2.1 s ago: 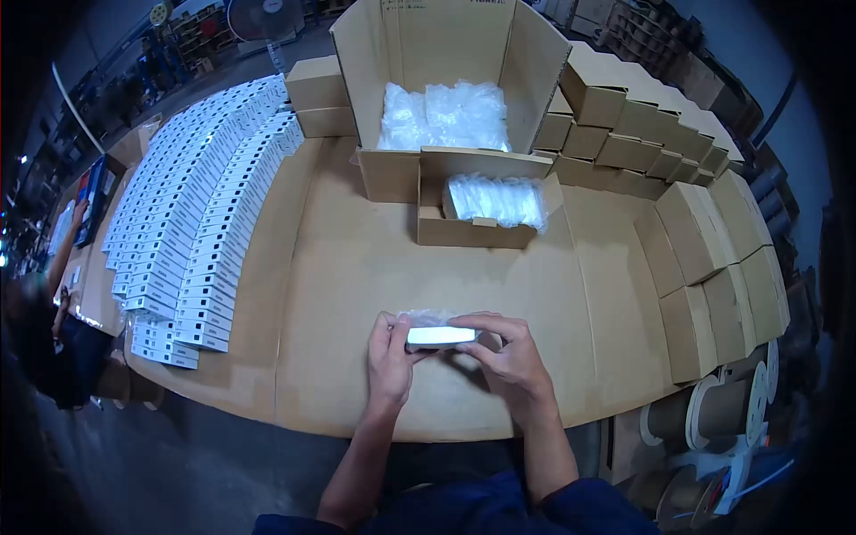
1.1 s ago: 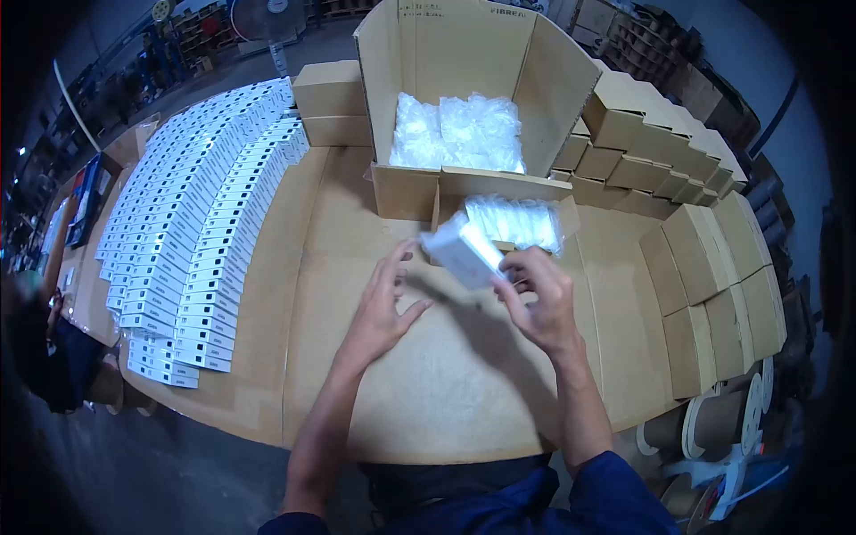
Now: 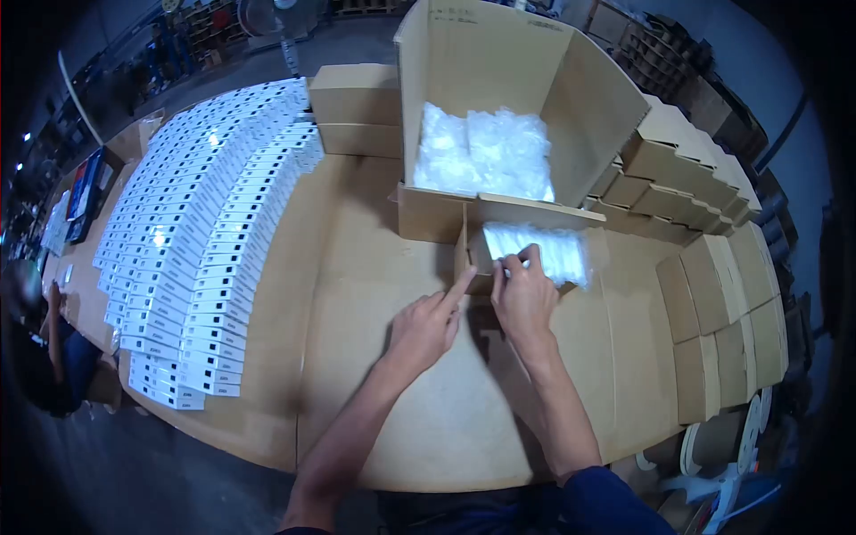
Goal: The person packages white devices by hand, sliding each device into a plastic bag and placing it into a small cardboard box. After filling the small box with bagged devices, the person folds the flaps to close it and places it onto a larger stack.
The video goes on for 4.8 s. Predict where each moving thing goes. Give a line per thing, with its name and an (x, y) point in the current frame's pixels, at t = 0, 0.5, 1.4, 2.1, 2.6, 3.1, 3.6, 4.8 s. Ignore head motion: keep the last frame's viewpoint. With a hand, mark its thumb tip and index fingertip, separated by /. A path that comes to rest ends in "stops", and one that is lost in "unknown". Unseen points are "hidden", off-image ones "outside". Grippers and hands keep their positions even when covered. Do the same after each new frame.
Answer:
white square device: (209, 389) (209, 389) (220, 405) (381, 291) (572, 133) (564, 121) (569, 107) (563, 373)
clear plastic bag: hidden hidden hidden hidden (474, 160) (517, 132) (526, 108) (492, 415)
left hand: (453, 319)/(469, 269) (304, 414)/(281, 389) (216, 427)/(208, 411) (356, 335)/(364, 316) (485, 175)/(487, 161) (514, 121)/(505, 114) (497, 81)/(472, 82) (502, 387)/(501, 372)
right hand: (499, 266)/(505, 269) (376, 359)/(365, 310) (247, 393)/(208, 369) (400, 283)/(385, 258) (567, 140)/(554, 132) (536, 138)/(542, 128) (559, 104)/(553, 124) (545, 419)/(548, 410)

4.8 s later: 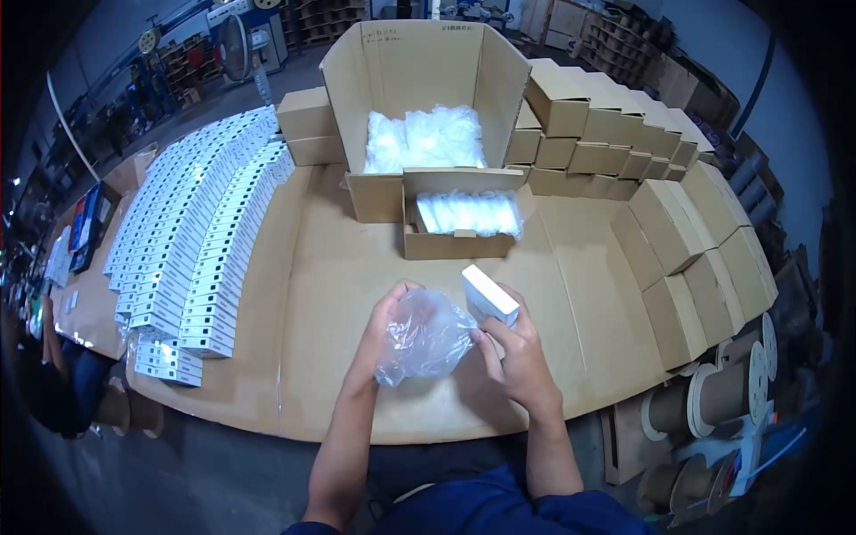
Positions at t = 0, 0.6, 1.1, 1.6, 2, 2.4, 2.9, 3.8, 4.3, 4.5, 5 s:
white square device: (490, 298) (467, 304) (476, 300) (486, 296) (455, 285) (431, 305) (426, 306) (422, 334) (440, 327) (439, 328) (430, 332)
clear plastic bag: (424, 336) (419, 327) (415, 308) (421, 324) (436, 345) (433, 344) (427, 341) (422, 326) (437, 322) (437, 325) (426, 326)
left hand: (429, 309)/(429, 298) (401, 291)/(396, 292) (434, 334)/(420, 305) (435, 337)/(423, 320) (444, 350)/(431, 326) (426, 341)/(419, 316) (378, 318)/(399, 303) (388, 316)/(393, 317) (421, 330)/(418, 314) (408, 325)/(418, 317) (393, 318)/(404, 318)
right hand: (474, 336)/(477, 328) (461, 329)/(462, 331) (464, 328)/(463, 332) (480, 317)/(476, 319) (484, 303)/(468, 295) (466, 312)/(439, 301) (453, 323)/(459, 311) (452, 335)/(453, 331) (473, 309)/(479, 313) (467, 316)/(474, 318) (446, 349)/(439, 328)

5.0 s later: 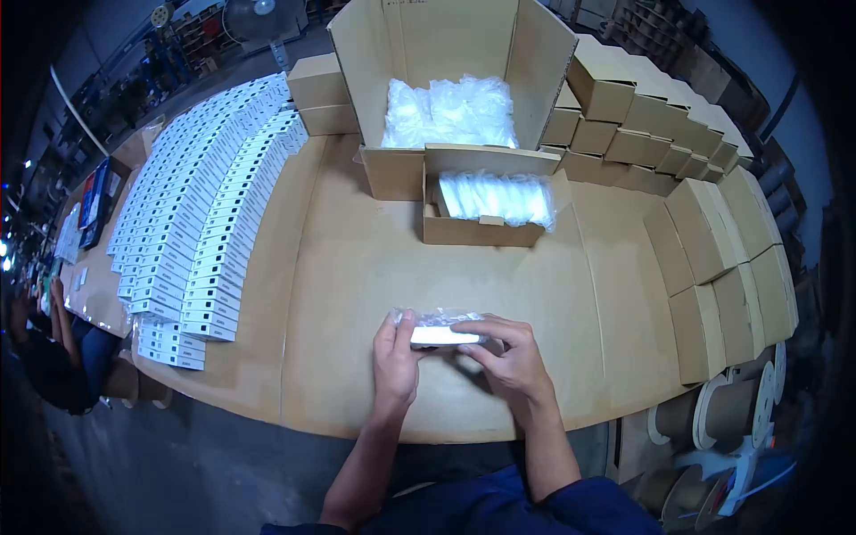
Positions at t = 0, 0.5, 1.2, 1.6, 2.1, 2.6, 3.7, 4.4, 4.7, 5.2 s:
white square device: (445, 334) (446, 334) (453, 185) (435, 179) (432, 194) stops
clear plastic bag: (441, 328) (446, 334) (453, 185) (434, 177) (432, 192) stops
white square device: (207, 333) (207, 333) (207, 333) (207, 333) (207, 333) (207, 333) (209, 345) (352, 230) (477, 104) (501, 92)
left hand: (406, 313)/(418, 313) (429, 341)/(435, 325) (395, 219)/(421, 183) (378, 224)/(390, 200) (372, 229)/(395, 208) (349, 270)/(353, 243) (207, 364)/(198, 348) (324, 277)/(323, 252) (392, 118)/(414, 105) (431, 102)/(434, 97)
right hand: (462, 353)/(456, 330) (463, 344)/(463, 317) (463, 195)/(470, 180) (433, 194)/(441, 181) (425, 228)/(432, 203) (434, 239)/(435, 214) (239, 339)/(198, 307) (347, 245)/(332, 231) (479, 126)/(459, 114) (476, 108)/(486, 87)

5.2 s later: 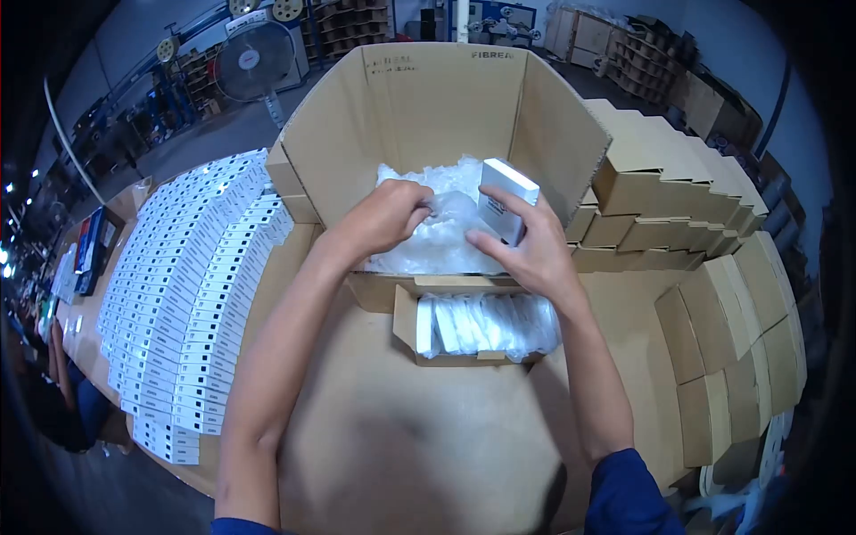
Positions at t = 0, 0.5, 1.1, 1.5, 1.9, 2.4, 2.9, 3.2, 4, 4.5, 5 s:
white square device: (507, 201) (520, 241) (488, 456) (489, 463) (490, 464) (505, 460) (523, 448) (502, 453) (465, 473) (431, 459) (437, 472)
clear plastic bag: (452, 214) (451, 284) (431, 467) (424, 486) (454, 491) (434, 468) (438, 480) (455, 490) (449, 487) (427, 483) (431, 475)
left hand: (422, 214)/(427, 205) (418, 266)/(422, 234) (392, 460)/(402, 449) (395, 473)/(366, 459) (442, 482)/(440, 481) (384, 486)/(330, 433) (447, 500)/(424, 467) (458, 508)/(439, 474) (453, 502)/(435, 466) (397, 473)/(411, 454) (383, 474)/(407, 450)
right hand: (477, 235)/(489, 200) (492, 279)/(489, 278) (448, 478)/(454, 474) (470, 492)/(472, 494) (472, 494)/(474, 491) (486, 489)/(488, 486) (529, 473)/(527, 449) (517, 487)/(566, 463) (479, 479)/(494, 461) (470, 476)/(468, 456) (469, 477)/(472, 458)

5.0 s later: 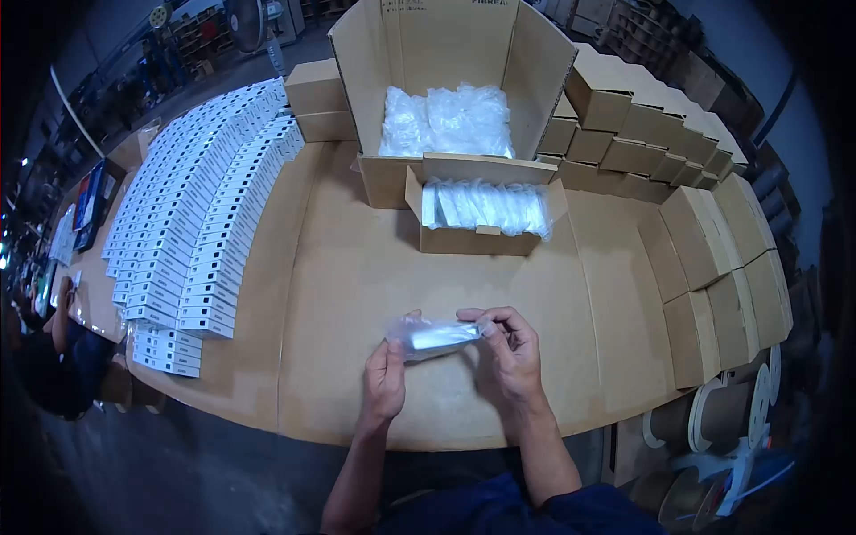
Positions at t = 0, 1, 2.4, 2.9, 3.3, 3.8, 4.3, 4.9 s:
white square device: (429, 205) (429, 205) (429, 205) (429, 205) (429, 205) (429, 205) (429, 205) (426, 277)
clear plastic bag: (429, 205) (429, 205) (429, 205) (429, 205) (429, 205) (429, 205) (429, 205) (426, 277)
white square device: (443, 338) (439, 347) (445, 190) (436, 181) (440, 186) (442, 199) (441, 202) (444, 276)
clear plastic bag: (437, 337) (434, 340) (444, 186) (435, 178) (441, 180) (443, 195) (441, 199) (445, 273)
small cardboard box with lid: (483, 214) (483, 214) (483, 214) (483, 214) (483, 214) (483, 214) (483, 214) (487, 272)
left hand: (391, 339)/(413, 318) (400, 329)/(417, 330) (396, 248)/(395, 195) (391, 250)/(392, 211) (387, 245)/(391, 209) (392, 239)/(398, 204) (419, 236)/(390, 200) (414, 249)/(410, 212)
right hand: (475, 332)/(477, 313) (453, 365)/(442, 342) (464, 209)/(472, 196) (445, 199)/(453, 188) (440, 207)/(447, 186) (413, 243)/(441, 195) (528, 231)/(544, 232) (572, 258)/(569, 270)

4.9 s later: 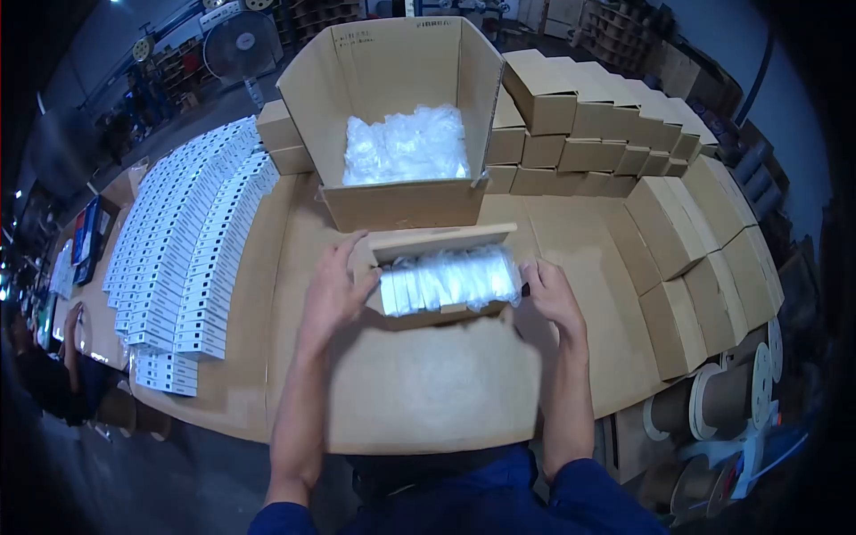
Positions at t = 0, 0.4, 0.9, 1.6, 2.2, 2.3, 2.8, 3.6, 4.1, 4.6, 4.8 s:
white square device: (388, 293) (375, 321) (377, 325) hidden hidden hidden hidden hidden hidden hidden hidden
clear plastic bag: (388, 293) (375, 321) (377, 325) hidden hidden hidden hidden hidden hidden hidden hidden
white square device: (403, 290) (391, 320) (391, 324) hidden hidden hidden hidden hidden hidden hidden hidden
clear plastic bag: (403, 288) (391, 317) (391, 322) hidden hidden hidden hidden hidden hidden hidden hidden
small cardboard box with lid: (445, 284) (437, 312) (431, 316) (437, 321) (438, 321) (438, 322) (437, 321) (435, 313) stops
left hand: (370, 268)/(364, 235) (374, 264)/(366, 255) (415, 374)/(365, 284) (428, 333)/(357, 275) (407, 343)/(385, 322) (406, 343)/(386, 323) (399, 354)/(406, 332) (419, 345)/(430, 325) (420, 347)/(416, 341) (422, 344)/(417, 344) (423, 340)/(411, 335)
right hand: (525, 262)/(526, 275) (497, 353)/(521, 288) (466, 352)/(496, 292) (443, 329)/(489, 281) (471, 361)/(488, 346) (456, 364)/(466, 345) (468, 358)/(468, 351) (457, 351)/(455, 333) (448, 343)/(454, 343) stops

